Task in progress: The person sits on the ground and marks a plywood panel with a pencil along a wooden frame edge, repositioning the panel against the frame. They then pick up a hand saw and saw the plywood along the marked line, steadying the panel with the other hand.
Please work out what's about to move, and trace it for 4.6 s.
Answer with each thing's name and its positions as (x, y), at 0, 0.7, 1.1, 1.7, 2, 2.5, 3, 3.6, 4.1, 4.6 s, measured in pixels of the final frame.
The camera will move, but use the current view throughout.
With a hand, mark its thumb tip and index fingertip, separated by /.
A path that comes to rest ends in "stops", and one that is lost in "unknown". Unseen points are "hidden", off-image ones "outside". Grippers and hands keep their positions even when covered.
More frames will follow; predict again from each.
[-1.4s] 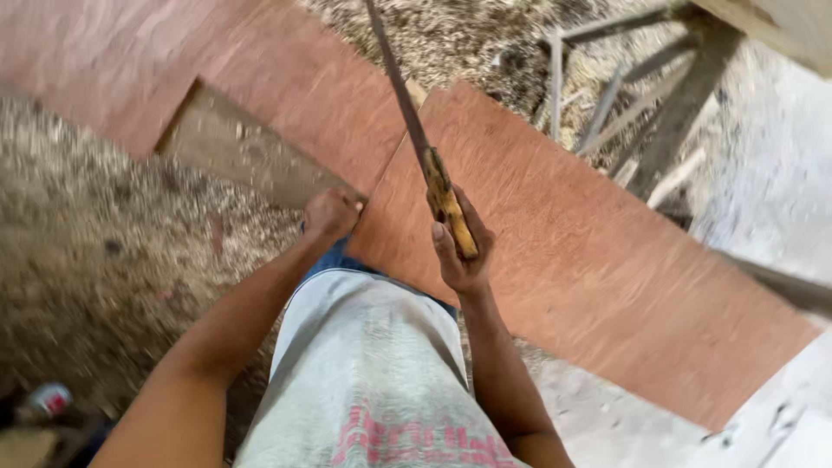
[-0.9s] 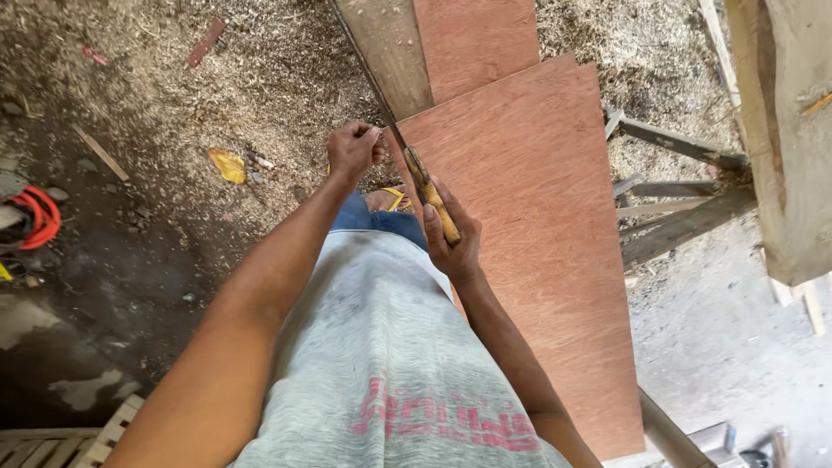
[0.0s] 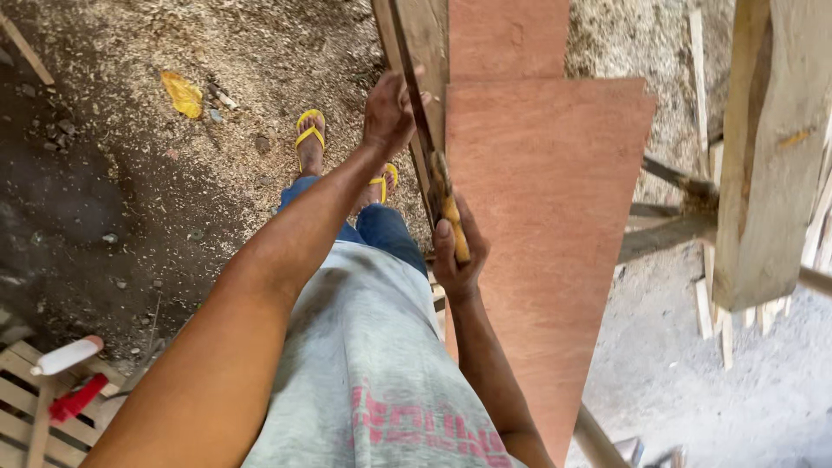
hand saw with wooden handle: (428, 143) (417, 128) (430, 106) outside outside outside outside outside outside outside
large tapered plywood panel: (539, 247) (539, 247) (523, 239) (443, 26) outside outside outside outside outside outside
notched plywood panel: (507, 36) (507, 36) (507, 36) (507, 36) (507, 36) (507, 36) outside outside stops
left hand: (425, 94)/(419, 71) (362, 30)/(367, 31) (409, 62)/(417, 63) outside outside outside outside outside outside outside
right hand: (444, 222)/(457, 191) (437, 210)/(447, 175) (448, 189)/(456, 154) (360, 12)/outside outside outside outside outside outside outside

